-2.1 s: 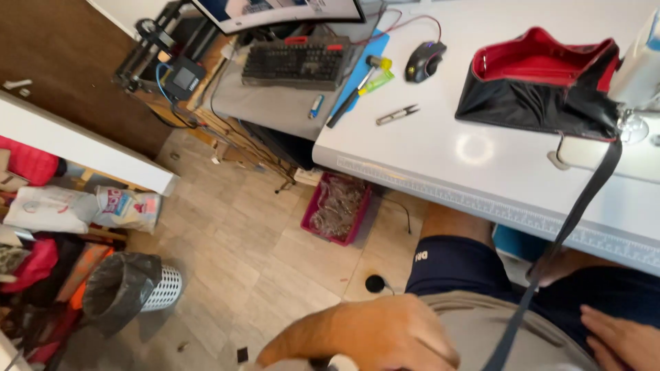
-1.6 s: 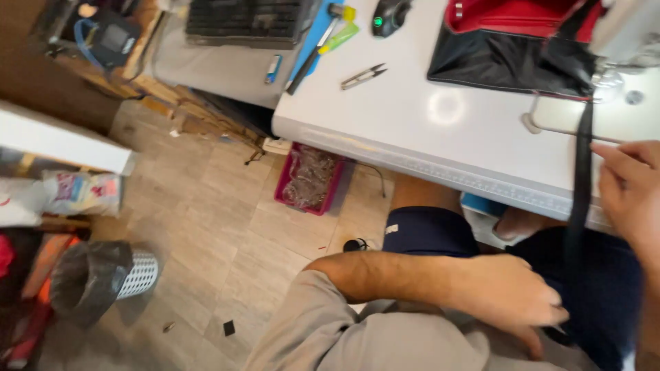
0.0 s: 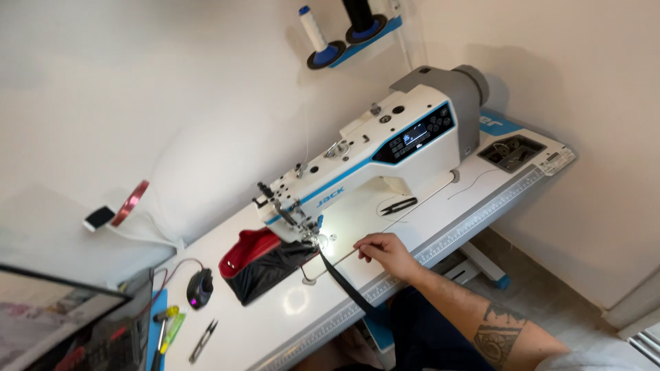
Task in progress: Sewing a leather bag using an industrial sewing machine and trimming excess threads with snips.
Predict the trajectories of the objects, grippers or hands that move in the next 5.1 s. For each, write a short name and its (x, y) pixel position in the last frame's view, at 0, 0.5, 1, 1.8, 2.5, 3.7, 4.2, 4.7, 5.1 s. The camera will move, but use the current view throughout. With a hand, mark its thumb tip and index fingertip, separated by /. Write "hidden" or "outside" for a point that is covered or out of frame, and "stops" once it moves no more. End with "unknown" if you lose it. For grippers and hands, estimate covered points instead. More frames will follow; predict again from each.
long black binding strap: (349, 289) (349, 289) (349, 289) (347, 291) (340, 296) hidden hidden (387, 282) (333, 300)
left hand: outside (317, 304)/(313, 298) (314, 254)/(307, 246) (313, 255)/(305, 254) (312, 255)/(304, 255) outside outside outside (223, 301)/(227, 295)
right hand: (363, 247)/(355, 247) (361, 250)/(353, 250) (334, 260)/(328, 253) (328, 259)/(323, 263) (324, 263)/(320, 267) unknown

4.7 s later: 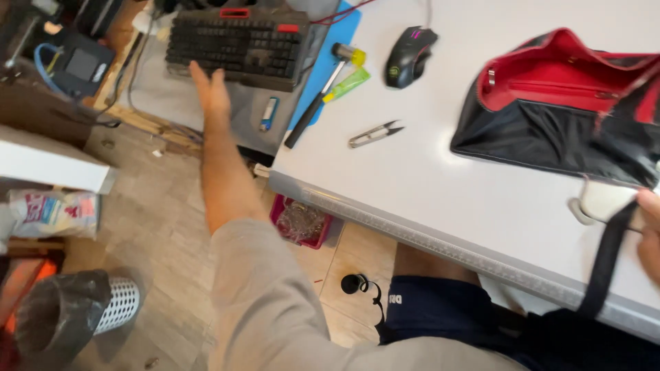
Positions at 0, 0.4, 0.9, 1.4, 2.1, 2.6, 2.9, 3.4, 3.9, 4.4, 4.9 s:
black bag with red lining: (559, 106) (559, 106) (533, 113) (526, 112) (511, 121) (497, 118) (489, 124) (497, 190) (513, 202) (507, 204) (504, 191)
long black binding strap: (604, 260) (600, 283) (589, 280) (596, 286) (597, 276) (611, 279) (629, 282) (651, 305) (653, 324) (659, 333) outside
left hand: (218, 69)/(190, 61) (484, 160)/(500, 155) (614, 189)/(632, 180) (606, 180)/(643, 177) (616, 169)/(643, 169) (589, 174)/(621, 161) (596, 176)/(602, 148) (595, 165)/(599, 156) (603, 170)/(596, 159) (608, 167)/(589, 150) (565, 264)/(596, 200)
right hand: (643, 224)/(644, 199) (658, 236)/(649, 211) (649, 240)/(645, 218) outside/(648, 214) (652, 234)/(647, 205) outside/(651, 214) outside outside outside outside outside

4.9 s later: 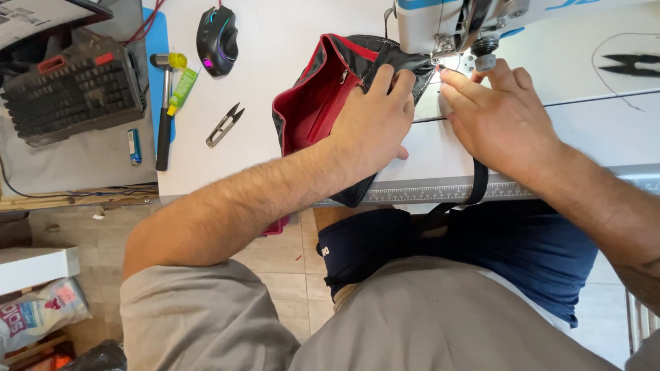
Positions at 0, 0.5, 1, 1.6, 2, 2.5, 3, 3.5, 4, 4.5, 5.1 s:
black bag with red lining: (335, 118) (335, 97) (340, 113) (341, 112) (339, 109) (334, 105) (334, 100) (336, 104) (334, 97) (334, 101) (329, 102)
long black binding strap: (481, 175) (478, 185) (461, 185) (450, 188) (458, 141) (449, 144) (438, 145) (435, 144) (428, 150) (421, 152) (418, 152)
left hand: (405, 157)/(400, 94) (374, 110)/(396, 85) (385, 110)/(404, 99) (407, 106)/(428, 78) (392, 107)/(427, 77) (396, 119)/(426, 74) (394, 103)/(425, 75) (398, 105)/(426, 74) (389, 114)/(421, 77) (400, 105)/(414, 58) (405, 105)/(409, 63)
right hand: (459, 105)/(448, 93) (454, 108)/(440, 87) (444, 122)/(434, 100) (433, 143)/(429, 107) (467, 88)/(449, 79) (477, 96)/(440, 89) (470, 101)/(430, 86) (460, 92)/(439, 83) (461, 93)/(433, 88) (461, 98)/(431, 88) (454, 97)/(427, 88)

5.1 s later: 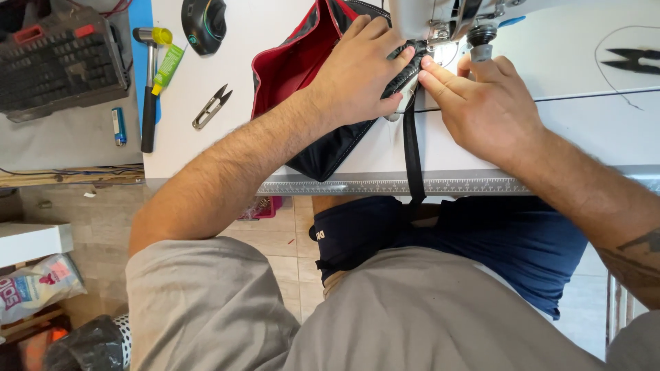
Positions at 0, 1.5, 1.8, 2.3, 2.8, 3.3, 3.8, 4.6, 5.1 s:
black bag with red lining: (322, 88) (331, 100) (333, 101) (332, 99) (328, 99) (327, 97) (324, 102) (327, 104) (327, 108)
long black binding strap: (411, 144) (408, 150) (396, 152) (407, 138) (410, 143) (409, 144) (408, 148) stops
left hand: (401, 95)/(407, 49) (399, 94)/(409, 73) (396, 97)/(419, 66) (395, 101)/(423, 66) (395, 105)/(419, 67) (395, 113)/(409, 73) (394, 116)/(408, 73) (393, 110)/(412, 71) (394, 106)/(413, 69)
right hand: (450, 88)/(424, 77) (423, 114)/(419, 107) (417, 110)/(413, 107) (455, 92)/(448, 71) (445, 97)/(427, 74) (437, 97)/(422, 75) (434, 101)/(422, 77) (441, 97)/(422, 76) (446, 96)/(423, 74)

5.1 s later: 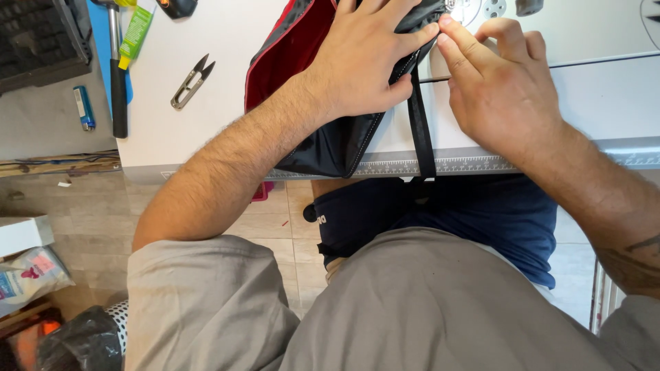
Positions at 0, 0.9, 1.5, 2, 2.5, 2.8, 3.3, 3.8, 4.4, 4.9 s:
black bag with red lining: (328, 80) (366, 108) (391, 115) (395, 114) (415, 125) (400, 125) (398, 124) (394, 116) (389, 119) (388, 119)
long black binding strap: (420, 126) (434, 122) (465, 111) (467, 110) (504, 128) (509, 146) (490, 126) (495, 120) (461, 131) (458, 140)
left hand: (406, 77)/(429, 31) (439, 98)/(436, 29) (376, 61)/(427, 29) (389, 56)/(429, 27) (403, 65)/(431, 38) (393, 64)/(439, 26) (400, 63)/(441, 21) (408, 60)/(442, 24) (397, 56)/(425, 25) (398, 62)/(441, 35)
right hand: (467, 63)/(442, 37) (465, 77)/(451, 63) (498, 112)/(477, 103) (484, 27)/(485, 22) (460, 21)/(457, 33) (455, 51)/(447, 44) (463, 66)/(457, 44) (476, 55)/(464, 45) (475, 99)/(462, 94) (471, 105)/(459, 98)

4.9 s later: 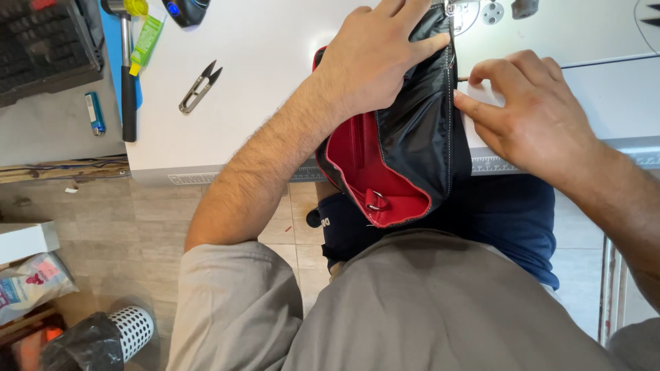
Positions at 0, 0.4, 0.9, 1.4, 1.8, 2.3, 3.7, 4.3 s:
black bag with red lining: (392, 118) (393, 119) (392, 117) (395, 112) (396, 108) (398, 112) (403, 113) (393, 99)
long black binding strap: (461, 139) (460, 136) (461, 130) (464, 128) (466, 127) (472, 145) (451, 197) (445, 196)
left hand: (401, 63)/(442, 36) (401, 64)/(446, 30) (402, 66)/(446, 28) (403, 54)/(449, 24) (403, 51)/(445, 22) (424, 187)/(446, 107) (452, 138)/(448, 85) (419, 136)/(445, 79)
right hand: (473, 104)/(461, 97) (474, 98)/(461, 94) (473, 71)/(454, 52) (476, 69)/(458, 50) (474, 72)/(459, 54) (492, 139)/(472, 122) (476, 167)/(470, 147) (476, 166)/(471, 151)

